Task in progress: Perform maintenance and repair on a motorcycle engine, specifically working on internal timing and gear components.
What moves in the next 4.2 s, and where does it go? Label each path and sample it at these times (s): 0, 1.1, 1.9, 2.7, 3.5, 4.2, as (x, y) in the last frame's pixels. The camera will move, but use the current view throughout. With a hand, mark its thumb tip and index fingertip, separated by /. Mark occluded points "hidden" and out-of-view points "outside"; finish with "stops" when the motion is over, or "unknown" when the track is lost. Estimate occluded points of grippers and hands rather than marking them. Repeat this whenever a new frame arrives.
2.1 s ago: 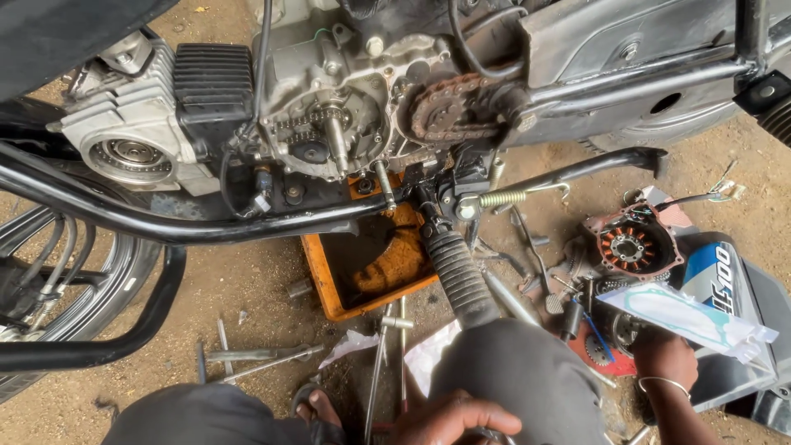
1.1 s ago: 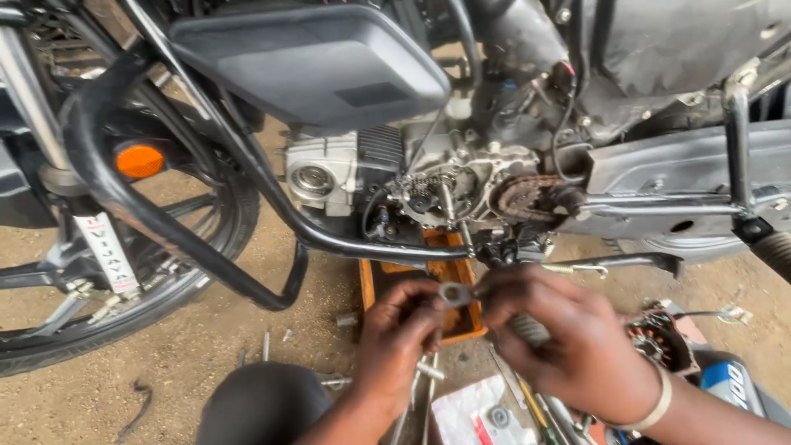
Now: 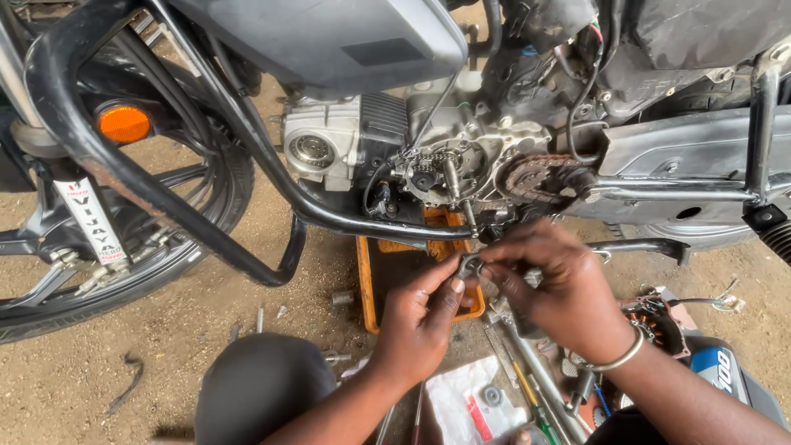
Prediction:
small metal tensioner arm with roller: (470, 266) (484, 276) (483, 289) (472, 195) (442, 154) (445, 156)
left hand: (462, 286)/(466, 254) (461, 304)/(470, 253) (475, 305)/(482, 271) (458, 205)/(450, 192) (448, 177)/(422, 158) (453, 183)/(420, 141)
right hand: (488, 279)/(484, 257) (488, 292)/(479, 267) (488, 300)/(489, 284) (503, 208)/(510, 195) (466, 155)/(469, 150) (475, 149)/(473, 136)

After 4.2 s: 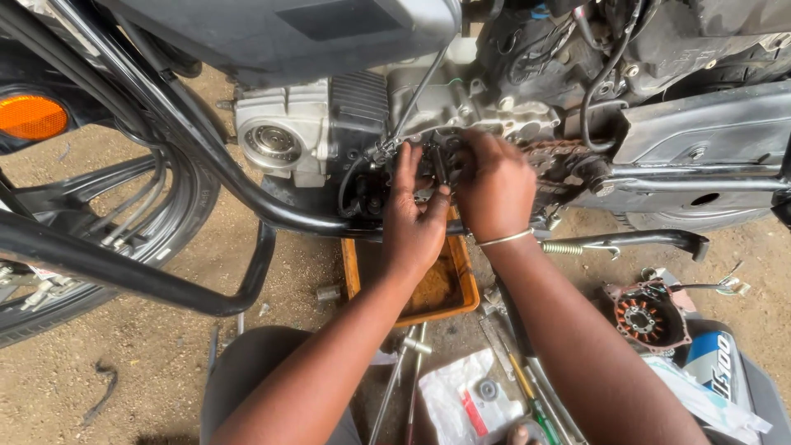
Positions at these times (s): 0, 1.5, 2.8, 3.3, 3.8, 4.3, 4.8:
left hand: (443, 190)/(403, 140) (428, 179)/(421, 148) (425, 177)/(404, 141) (438, 167)/(404, 137) (450, 170)/(436, 135) (447, 169)/(400, 143) (454, 169)/(398, 134)
right hand: (469, 150)/(467, 136) (453, 143)/(470, 151) (443, 139)/(461, 144) (448, 140)/(463, 142) (449, 137)/(464, 145) (448, 136)/(460, 141) (448, 137)/(454, 145)

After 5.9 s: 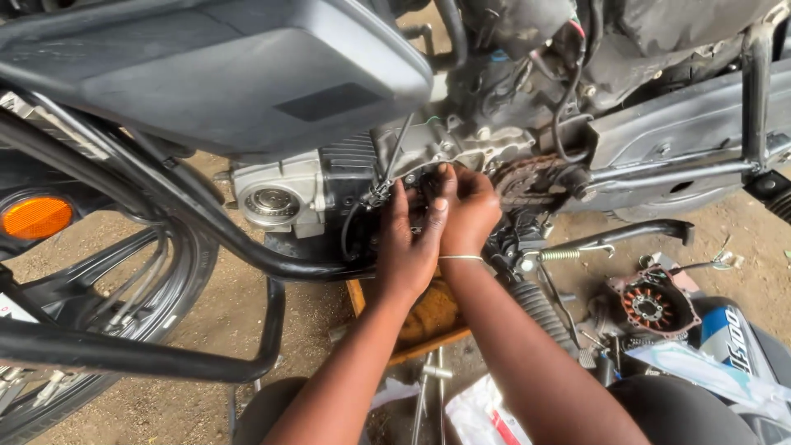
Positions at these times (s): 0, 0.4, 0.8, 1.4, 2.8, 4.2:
left hand: (442, 202)/(401, 179) (443, 203)/(398, 181) (440, 205)/(400, 179) (450, 211)/(404, 178) (444, 212)/(401, 176) (419, 226)/(399, 200)

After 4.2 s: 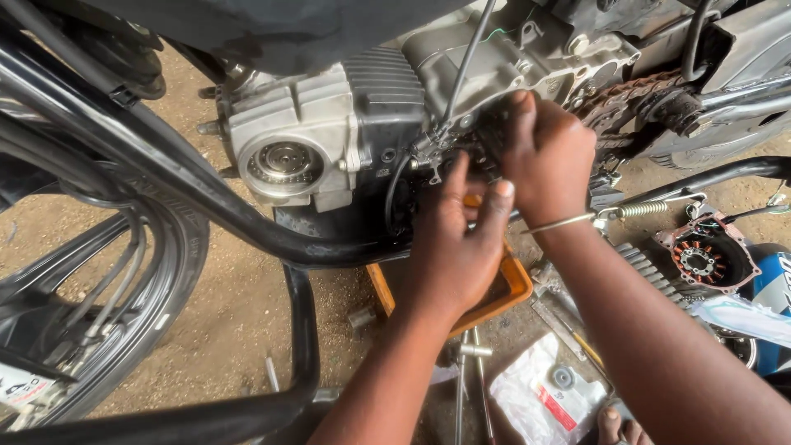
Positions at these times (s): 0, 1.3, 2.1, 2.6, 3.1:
left hand: (510, 186)/(461, 153) (530, 157)/(502, 114) (563, 158)/(507, 116) (559, 158)/(510, 116) (547, 156)/(506, 116)
right hand: (515, 98)/(521, 121) (511, 106)/(523, 110) (527, 128)/(530, 120) (525, 132)/(537, 114) (535, 126)/(548, 99)

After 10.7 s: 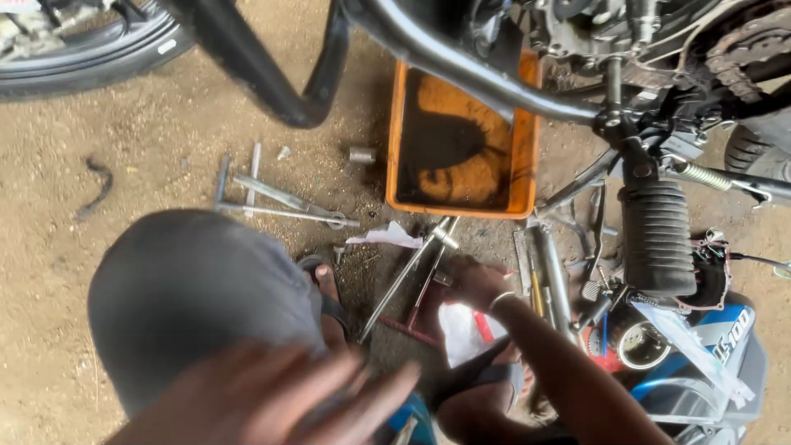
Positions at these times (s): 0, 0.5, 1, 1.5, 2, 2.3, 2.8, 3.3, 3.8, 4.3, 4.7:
long steel socket wrench handle: (400, 282) (418, 265) (415, 308) (488, 362) (541, 387) (577, 388) (595, 398) (649, 421) (742, 327) (653, 132) (497, 73)
short chrome socket: (442, 278) (503, 300) (657, 355) (754, 392) outside (719, 354) (623, 393) (695, 427) outside outside (678, 60)
left hand: (389, 423)/(421, 343) (420, 287)/(410, 283) (456, 290)/(437, 293) (488, 378)/(489, 387) (557, 394)/(523, 415) (619, 423)/(555, 412) outside/(557, 394) outside/(628, 418) outside (582, 119)/(569, 82) (421, 62)/(410, 26)
right hand: (444, 299)/(440, 287) (534, 342)/(517, 303) (646, 390)/(649, 346) (723, 403)/(765, 361) outside (722, 378)/(722, 336) (668, 384)/(607, 366) (698, 391)/(637, 378) outside outside (667, 61)/(652, 62)

